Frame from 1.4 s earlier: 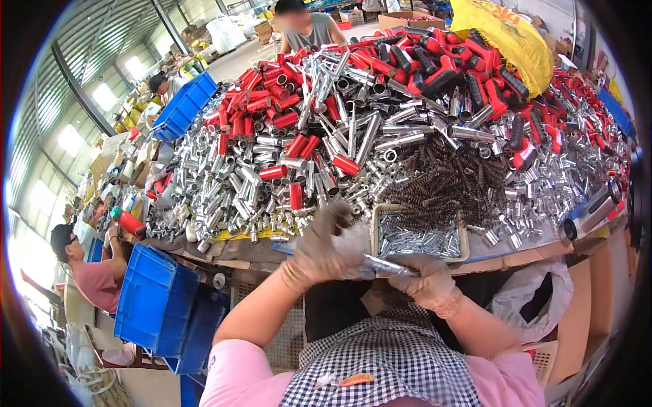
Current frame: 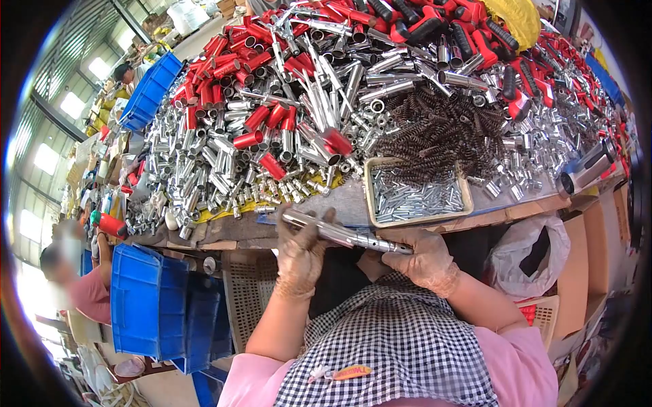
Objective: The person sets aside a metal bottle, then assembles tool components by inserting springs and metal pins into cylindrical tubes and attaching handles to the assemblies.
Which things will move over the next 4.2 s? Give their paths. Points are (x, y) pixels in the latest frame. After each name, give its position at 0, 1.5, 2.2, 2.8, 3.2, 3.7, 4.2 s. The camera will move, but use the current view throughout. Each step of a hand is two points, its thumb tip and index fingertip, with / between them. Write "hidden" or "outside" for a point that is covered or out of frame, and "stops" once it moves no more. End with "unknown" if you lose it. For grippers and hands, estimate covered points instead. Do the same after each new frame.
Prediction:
slim silver metal valve tube: (383, 245) (430, 259) (404, 283) (397, 279) (396, 284) (396, 273) (382, 268)
chrome outer sleeve tube: (318, 227) (407, 252) (388, 281) (385, 278) (369, 287) (360, 256) (352, 248)
red cylindrical tube: (248, 139) (248, 139) (248, 139) (248, 139) (248, 139) (275, 177) (311, 223)
left hand: (311, 224)/(296, 205) (414, 242)/(411, 239) (391, 274)/(380, 269) (378, 288)/(368, 275) (367, 299)/(356, 276) (268, 164)/(252, 154) (298, 219)/(294, 197)
right hand: (387, 258)/(385, 236) (426, 278)/(420, 254) (393, 300)/(391, 268) (389, 292)/(388, 263) (398, 298)/(386, 253) (398, 292)/(386, 259) (382, 281)/(368, 264)

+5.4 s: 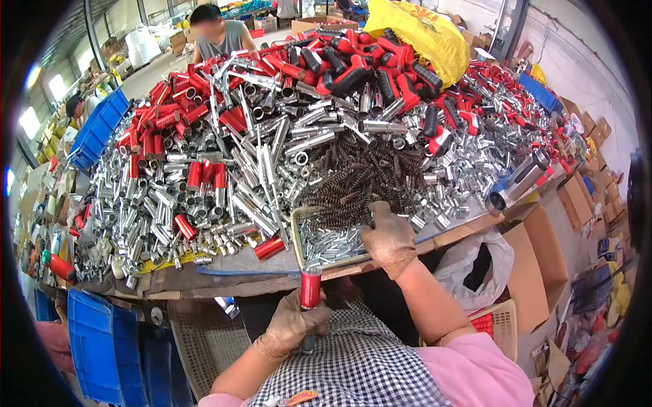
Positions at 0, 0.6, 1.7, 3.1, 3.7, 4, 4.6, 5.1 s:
slim silver metal valve tube: (308, 344) hidden hidden (248, 313) (237, 320) (213, 274) hidden hidden
red cylindrical tube: (310, 289) (303, 280) (317, 289) (325, 304) (317, 311) (309, 289) (330, 310) (323, 319)
red and black pistol-grip handle: hidden hidden hidden (381, 294) (355, 306) (353, 306) (377, 286) (360, 313)
left hand: (329, 309)/(323, 298) (321, 294)/(308, 284) (330, 301)/(324, 281) (313, 313)/(308, 302) (304, 329)/(299, 316) (275, 285)/(272, 269) (317, 331)/(313, 311) (300, 335)/(298, 324)
right hand: (366, 226)/(378, 208) (377, 202)/(369, 194) (333, 280)/(323, 252) (384, 301)/(361, 284) (353, 317)/(332, 303) (344, 303)/(331, 306) (367, 304)/(343, 298) (358, 326)/(332, 314)

